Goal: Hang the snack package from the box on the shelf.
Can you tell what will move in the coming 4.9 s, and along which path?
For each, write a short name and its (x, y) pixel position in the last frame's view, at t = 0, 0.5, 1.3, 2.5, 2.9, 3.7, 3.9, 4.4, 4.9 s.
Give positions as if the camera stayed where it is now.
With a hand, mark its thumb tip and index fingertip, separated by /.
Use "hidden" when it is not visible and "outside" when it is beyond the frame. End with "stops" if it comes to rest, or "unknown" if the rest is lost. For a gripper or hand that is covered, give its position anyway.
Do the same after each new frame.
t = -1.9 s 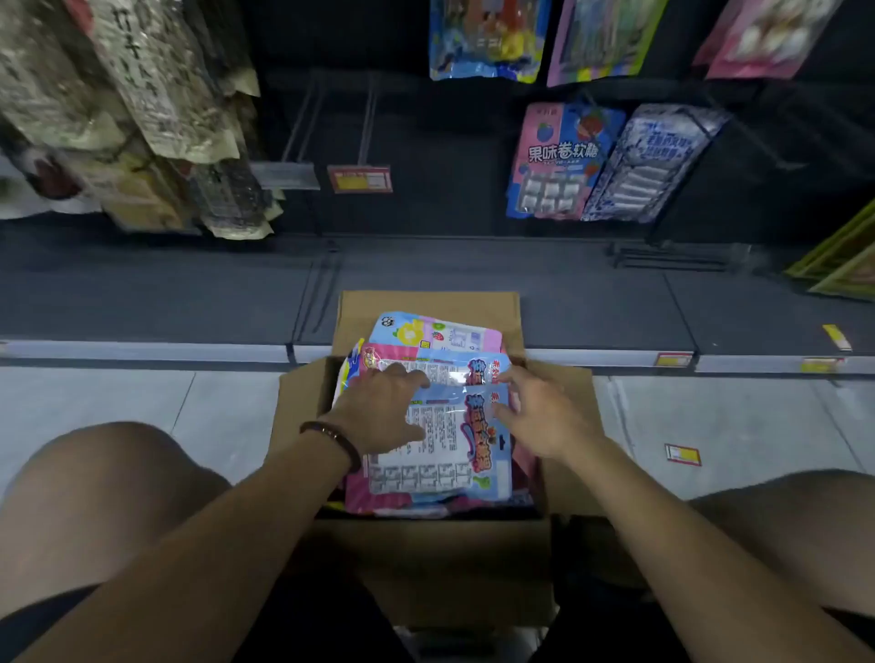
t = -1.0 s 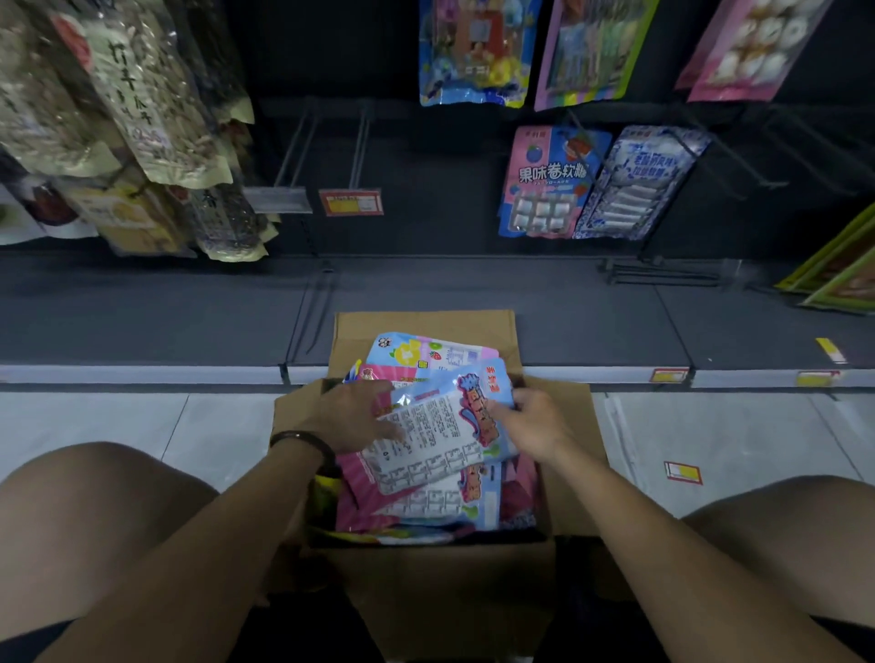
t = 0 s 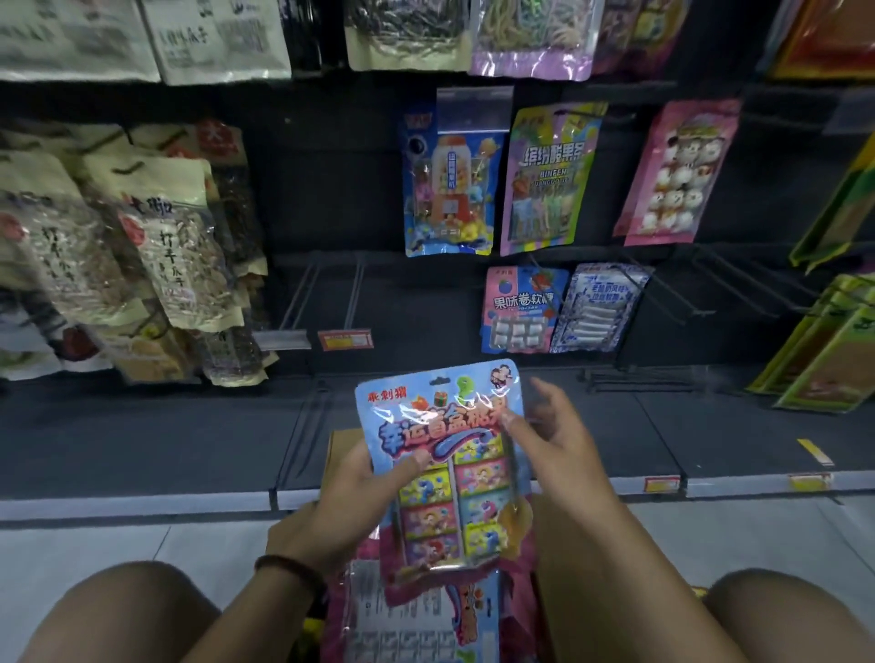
blue and pink blind-box candy pack: (446, 478) (491, 379) (713, 31) outside (688, 22) stops
blue and pink blind-box candy pack: (413, 622) (413, 622) hidden hidden hidden (412, 613) (409, 616) (403, 604) (413, 545)
left hand: (418, 449)/(423, 429) (479, 308)/(487, 307) outside outside outside (405, 563)/(404, 539) (397, 578)/(393, 549) (393, 574)/(388, 513) (400, 522)/(388, 501)
right hand: (500, 413)/(522, 380) (547, 328)/(574, 255) outside outside outside (474, 555)/(473, 535) (470, 569)/(471, 519) (445, 557)/(443, 552) (477, 492)/(471, 493)

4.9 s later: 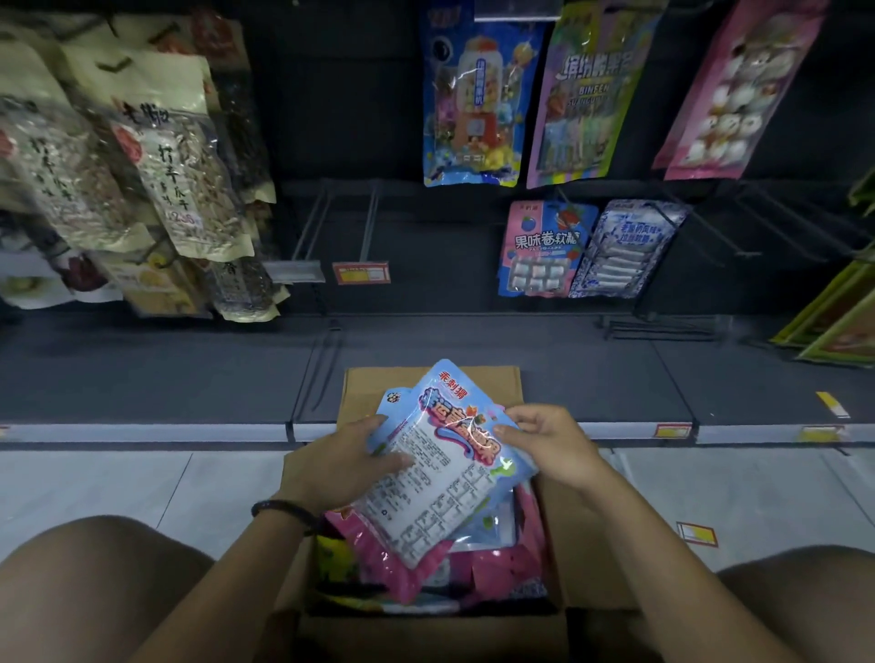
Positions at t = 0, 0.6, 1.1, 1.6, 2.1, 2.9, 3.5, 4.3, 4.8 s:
blue and pink blind-box candy pack: (429, 478) (458, 425) (619, 366) hidden hidden outside hidden outside outside
blue and pink blind-box candy pack: (485, 525) (485, 525) (485, 525) hidden hidden hidden hidden (436, 492) (431, 480)
left hand: (418, 456)/(406, 436) (438, 422)/(440, 401) (470, 327)/(410, 229) outside outside outside outside (427, 466)/(422, 446) (409, 490)/(403, 464)
right hand: (495, 431)/(489, 432) (493, 395)/(496, 353) (554, 336)/(586, 250) outside outside outside outside (491, 451)/(477, 445) (460, 454)/(464, 427)

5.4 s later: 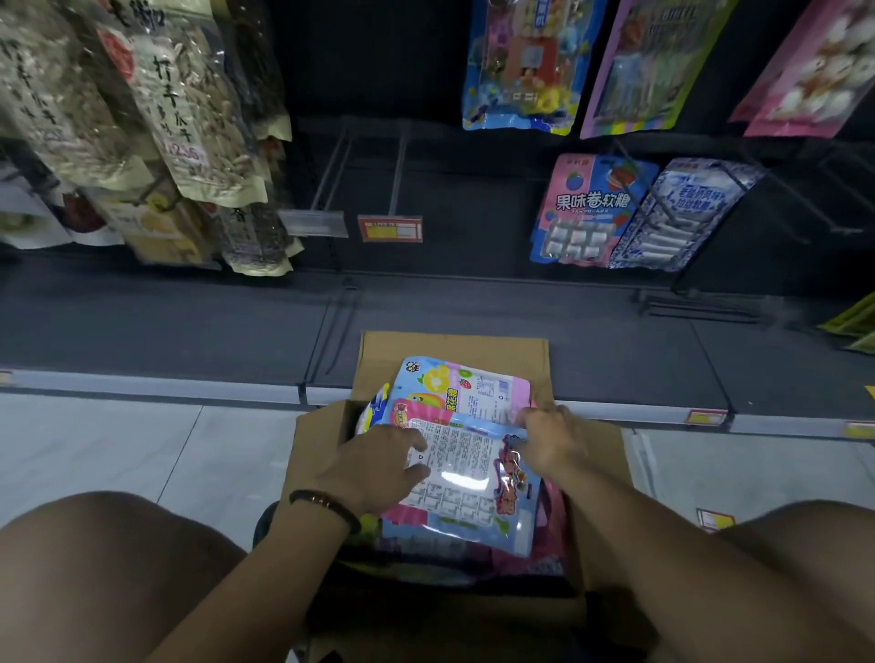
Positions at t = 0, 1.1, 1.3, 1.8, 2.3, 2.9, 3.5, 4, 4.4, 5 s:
blue and pink blind-box candy pack: (454, 476) (456, 412) (468, 380) (459, 357) (546, 238) outside outside outside outside outside
left hand: (429, 463)/(423, 441) (438, 472)/(486, 412) (459, 412)/(461, 391) (446, 335)/(451, 322) (673, 76)/outside unknown
right hand: (512, 441)/(519, 423) (537, 393)/(521, 380) (566, 329)/(516, 363) (546, 329)/(551, 317) (757, 136)/outside unknown

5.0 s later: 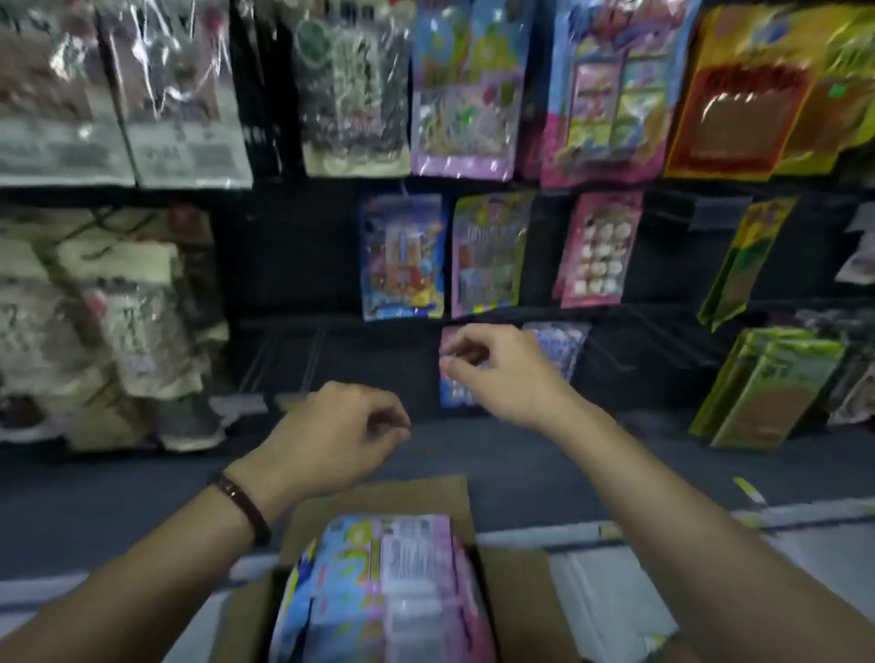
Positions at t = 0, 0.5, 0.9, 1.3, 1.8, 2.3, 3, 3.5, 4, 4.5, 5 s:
blue and lilac marshmallow rope pack: (390, 550) (390, 550) (342, 526) (342, 529) (335, 515) (370, 521) (453, 246) (518, 91) (508, 132) (485, 117) (487, 103)
left hand: (403, 432)/(403, 428) (345, 607)/(342, 580) (338, 634)/(337, 605) (329, 627)/(323, 606) (317, 509)/(330, 503) (345, 514)/(350, 494) (413, 240)/(379, 81) (490, 40)/outside (487, 66)/outside (467, 76)/outside (437, 102)/(429, 92)
right hand: (446, 361)/(445, 363) (388, 604)/(394, 572) (384, 592)/(386, 540) (410, 569)/(380, 531) (416, 505)/(417, 537) (412, 496)/(433, 432) (462, 189)/(503, 77) outside (537, 14)/outside (517, 52)/outside (505, 96)/(517, 51)

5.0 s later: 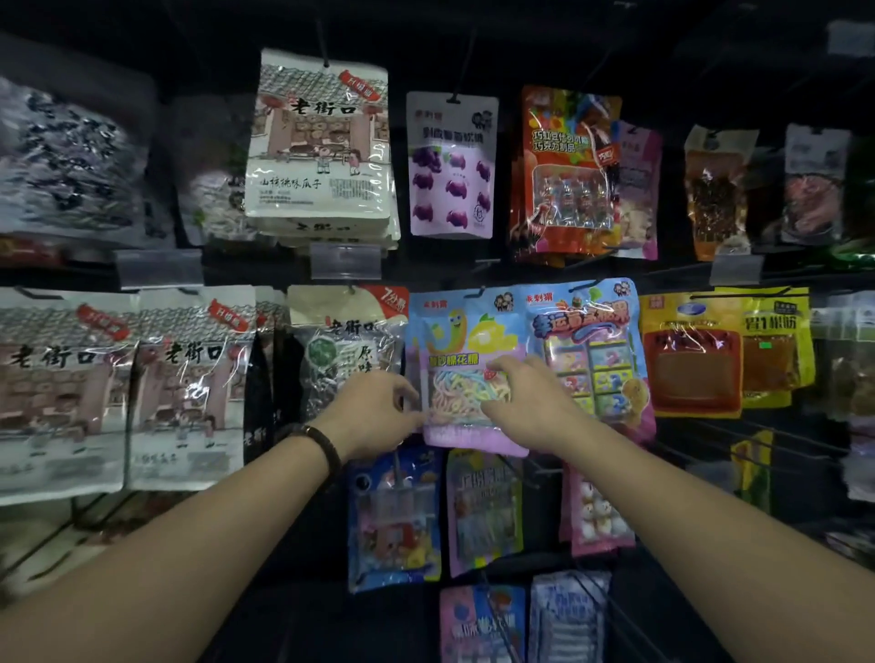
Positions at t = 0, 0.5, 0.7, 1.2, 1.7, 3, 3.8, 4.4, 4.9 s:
blue and lilac marshmallow rope pack: hidden outside outside outside outside outside (512, 567) (506, 391) (496, 393)
left hand: (425, 413)/(417, 399) outside outside outside outside outside (469, 527)/(435, 408) (477, 337)/(462, 280) (468, 339)/(454, 290)
right hand: (485, 402)/(491, 361) outside outside outside outside outside (512, 506)/(550, 410) (504, 340)/(527, 279) (498, 336)/(515, 286)

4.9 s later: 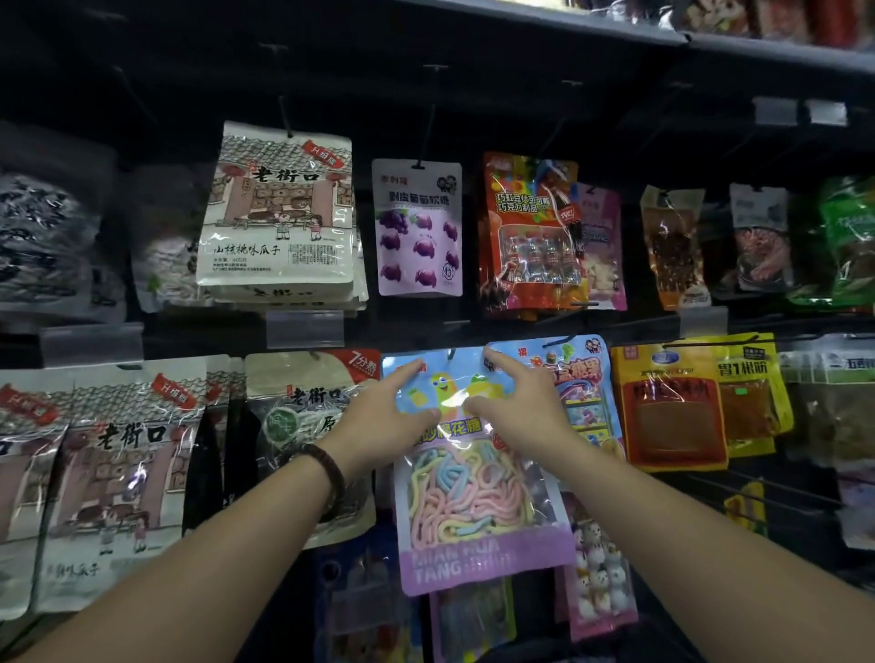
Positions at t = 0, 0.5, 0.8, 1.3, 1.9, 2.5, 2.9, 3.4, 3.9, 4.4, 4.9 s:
blue and lilac marshmallow rope pack: (472, 468) (447, 440) (443, 433) (453, 421) stops
blue and lilac marshmallow rope pack: hidden hidden hidden hidden outside outside outside outside outside outside (461, 535)
left hand: (439, 407)/(423, 354) (418, 427)/(404, 364) (419, 461)/(422, 433) outside outside outside outside outside outside outside (415, 535)/(390, 381)
right hand: (471, 401)/(487, 347) (464, 423)/(469, 368) (459, 468)/(467, 421) outside outside outside outside outside outside outside (449, 494)/(494, 374)

